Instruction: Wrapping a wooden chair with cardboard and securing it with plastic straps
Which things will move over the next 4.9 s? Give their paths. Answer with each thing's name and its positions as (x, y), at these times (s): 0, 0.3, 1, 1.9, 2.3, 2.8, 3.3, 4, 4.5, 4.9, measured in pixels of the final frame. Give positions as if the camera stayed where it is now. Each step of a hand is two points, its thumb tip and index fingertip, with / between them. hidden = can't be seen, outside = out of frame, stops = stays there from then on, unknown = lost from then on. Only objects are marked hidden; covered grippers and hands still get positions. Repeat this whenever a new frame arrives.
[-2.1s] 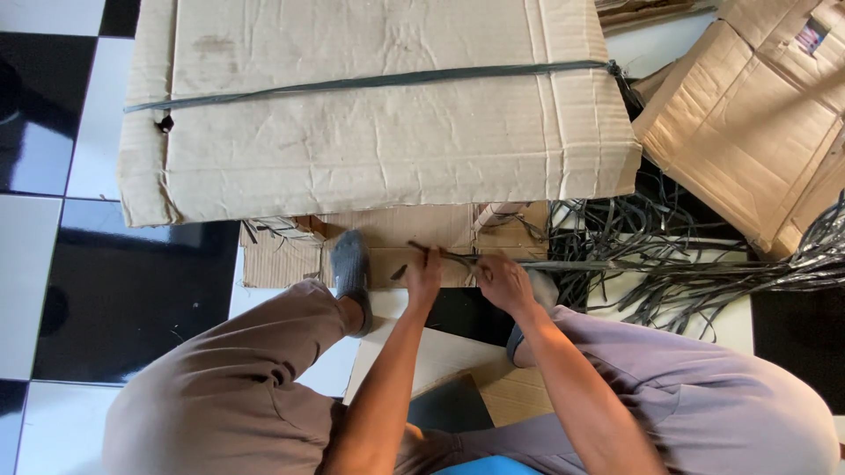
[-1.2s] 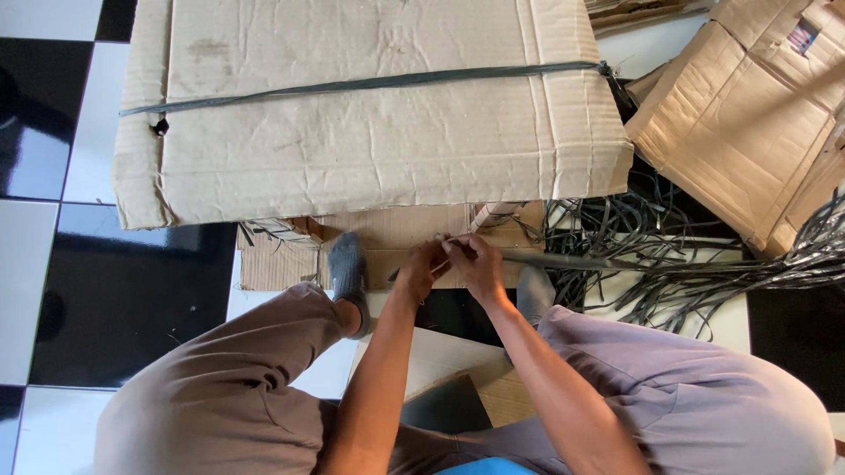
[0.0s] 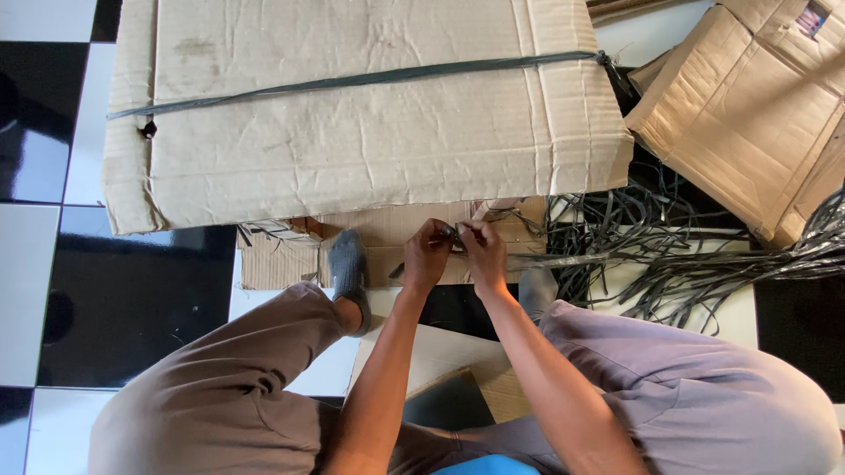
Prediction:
left hand: (451, 238)/(450, 235) (452, 239)/(452, 235) (444, 234)/(448, 231) (439, 232)/(437, 228) (450, 234)/(452, 227) (441, 228)/(442, 230) (441, 227)/(443, 233) (441, 231)/(442, 234) (468, 249)/(468, 235) (455, 244)/(458, 235)
right hand: (460, 225)/(465, 226) (462, 227)/(463, 229) (457, 236)/(456, 231) (452, 240)/(449, 236) (457, 235)/(457, 231) (457, 238)/(455, 237) (453, 236)/(454, 236) (458, 241)/(458, 245) (464, 236)/(464, 245) (472, 240)/(479, 253)

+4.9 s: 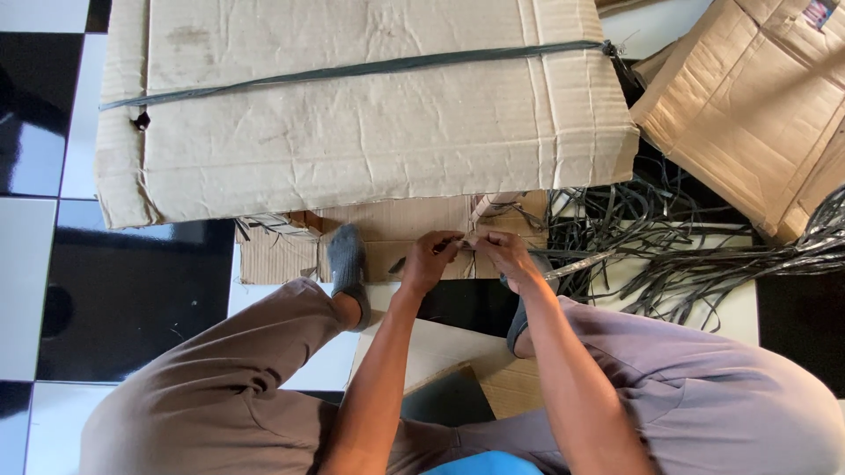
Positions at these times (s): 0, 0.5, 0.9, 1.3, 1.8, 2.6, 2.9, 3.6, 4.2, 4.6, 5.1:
dark plastic strap: (466, 241) (459, 239) (459, 238) (460, 240) (468, 239) (472, 247) (472, 245) (496, 253) (447, 234) (435, 237) (414, 241)
left hand: (457, 243)/(460, 235) (451, 237)/(447, 228) (451, 234)/(452, 235) (450, 233)/(451, 237) (468, 244)/(467, 231) (462, 249)/(461, 249) (466, 252)/(463, 250) (485, 255)/(473, 274) (412, 220)/(422, 216) (420, 222)/(431, 220) (396, 217)/(407, 222)
right hand: (475, 240)/(481, 253) (470, 240)/(469, 245) (466, 234)/(465, 237) (466, 236)/(467, 239) (465, 236)/(465, 240) (478, 230)/(477, 238) (481, 230)/(481, 237) (507, 224)/(508, 219) (463, 233)/(460, 246) (443, 244)/(441, 257) (419, 254)/(413, 251)

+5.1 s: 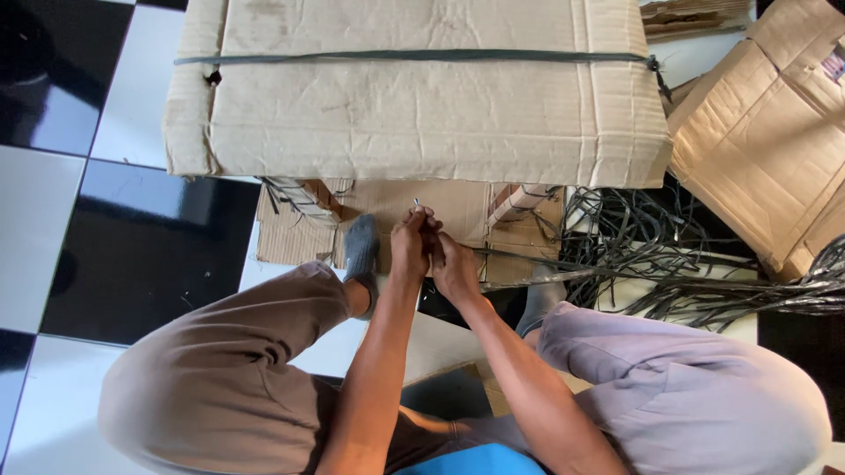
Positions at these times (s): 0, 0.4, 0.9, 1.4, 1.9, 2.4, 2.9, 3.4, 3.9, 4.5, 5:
dark plastic strap: (433, 234) (412, 226) (390, 233) (354, 201) (274, 158) (194, 114) (334, 174) (395, 194) (412, 208) (360, 254) (365, 254)
left hand: (418, 208)/(428, 215) (393, 198)/(400, 202) (355, 188)/(360, 195) (330, 180)/(337, 190) (213, 117)/(222, 114) (193, 107)/(207, 107) (205, 206)/(233, 207) (435, 238)/(457, 249) (476, 222)/(487, 224) (479, 212)/(488, 222) (478, 193)/(478, 202)
right hand: (438, 246)/(432, 242) (421, 236)/(418, 245) (416, 257)/(415, 251) (358, 200)/(360, 207) (340, 150)/(340, 148) (346, 156)/(353, 156) (352, 187)/(350, 191) (455, 225)/(448, 217) (508, 222)/(500, 236) (518, 230)/(512, 225) (519, 219)/(514, 218)

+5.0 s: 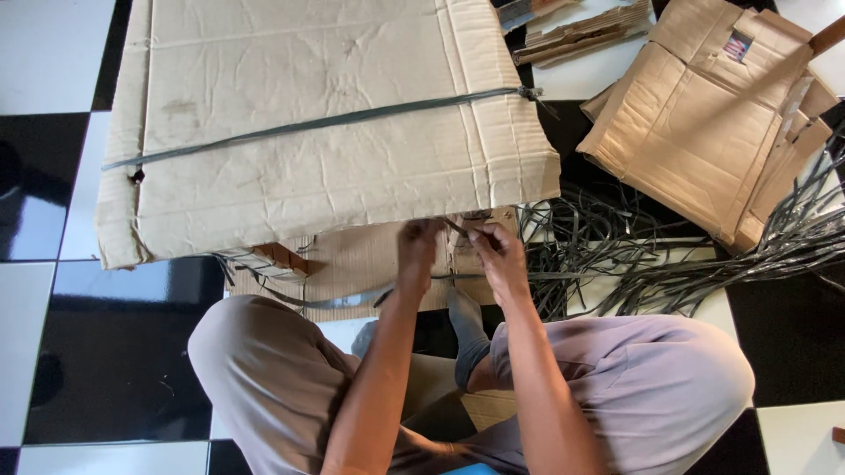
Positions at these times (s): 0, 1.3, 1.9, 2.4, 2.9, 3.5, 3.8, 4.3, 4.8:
dark plastic strap: (337, 301) (281, 301) (258, 298) (128, 156) (280, 86) (308, 77) (305, 85) (291, 84) (294, 72)
left hand: (432, 218)/(434, 226) (320, 232)/(327, 232) (211, 298)/(218, 286) (83, 46)/(91, 45) (454, 29)/(458, 29) (510, 18)/(521, 21) (517, 14)/(523, 45) (491, 58)/(492, 44) (483, 42)/(489, 29)
right hand: (473, 235)/(470, 235) (560, 81)/(546, 85) (502, 42)/(509, 41) (507, 40)/(508, 49) (493, 36)/(494, 38) (524, 35)/(522, 34) (533, 20)/(532, 22) (511, 62)/(505, 63) (502, 49)/(500, 41)

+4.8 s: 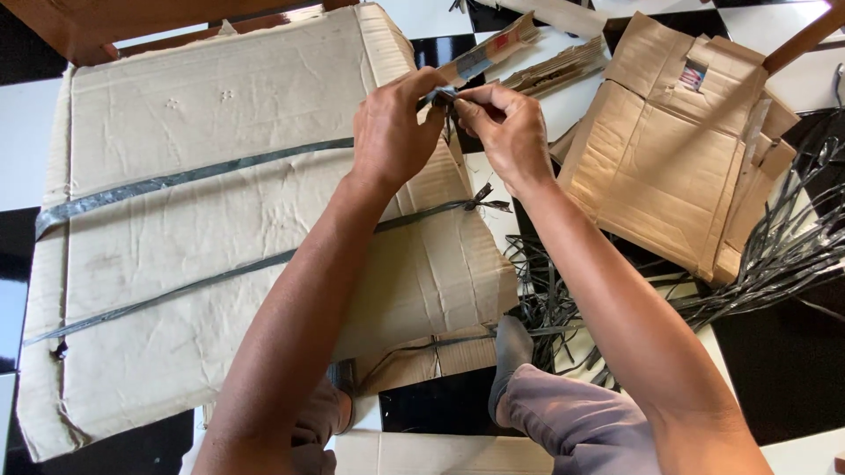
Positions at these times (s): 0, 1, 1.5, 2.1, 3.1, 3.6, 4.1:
left hand: (436, 105)/(441, 92) (449, 96)/(439, 96) (441, 104)/(439, 96) (444, 101)/(441, 96) (445, 85)/(443, 93) stops
right hand: (458, 109)/(456, 100) (460, 112)/(453, 101) (466, 110)/(458, 105) (466, 115)/(469, 82) (464, 119)/(461, 102) (463, 110)/(462, 112) (461, 105)/(457, 105)

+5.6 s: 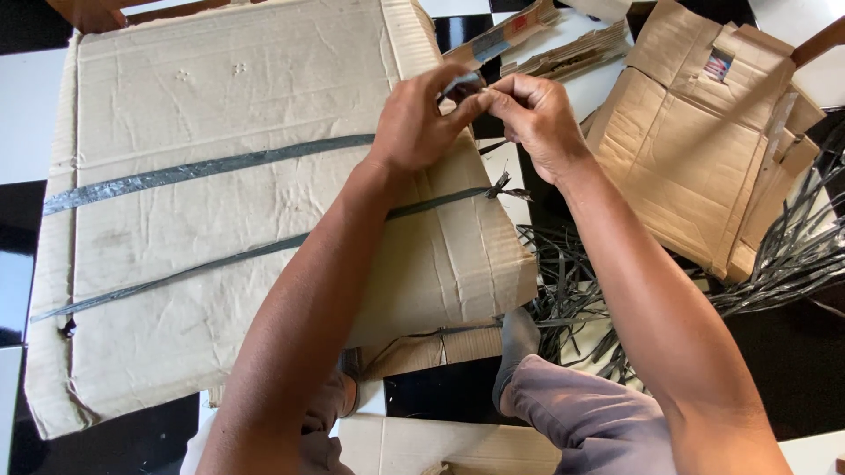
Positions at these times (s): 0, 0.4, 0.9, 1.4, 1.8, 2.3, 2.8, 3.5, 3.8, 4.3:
dark plastic strap: (235, 162) (237, 162) (245, 166) (253, 164) (241, 164) (247, 158) (248, 146) (240, 170) (238, 152) (262, 157)
left hand: (487, 98)/(475, 82) (468, 103)/(462, 110) (481, 134)/(467, 146) (482, 114)/(476, 136) (455, 77)/(463, 58) (475, 92)/(477, 72) (450, 93)/(450, 99) (453, 125)/(462, 118) (358, 147)/(363, 142) (68, 218)/(55, 210)
right hand: (485, 97)/(485, 107) (492, 97)/(486, 105) (496, 86)/(494, 102) (501, 75)/(492, 89) (510, 109)/(504, 106) (484, 85)/(482, 84) (503, 72)/(506, 74) (472, 124)/(474, 121) (457, 118)/(464, 111) (457, 102)/(463, 102)

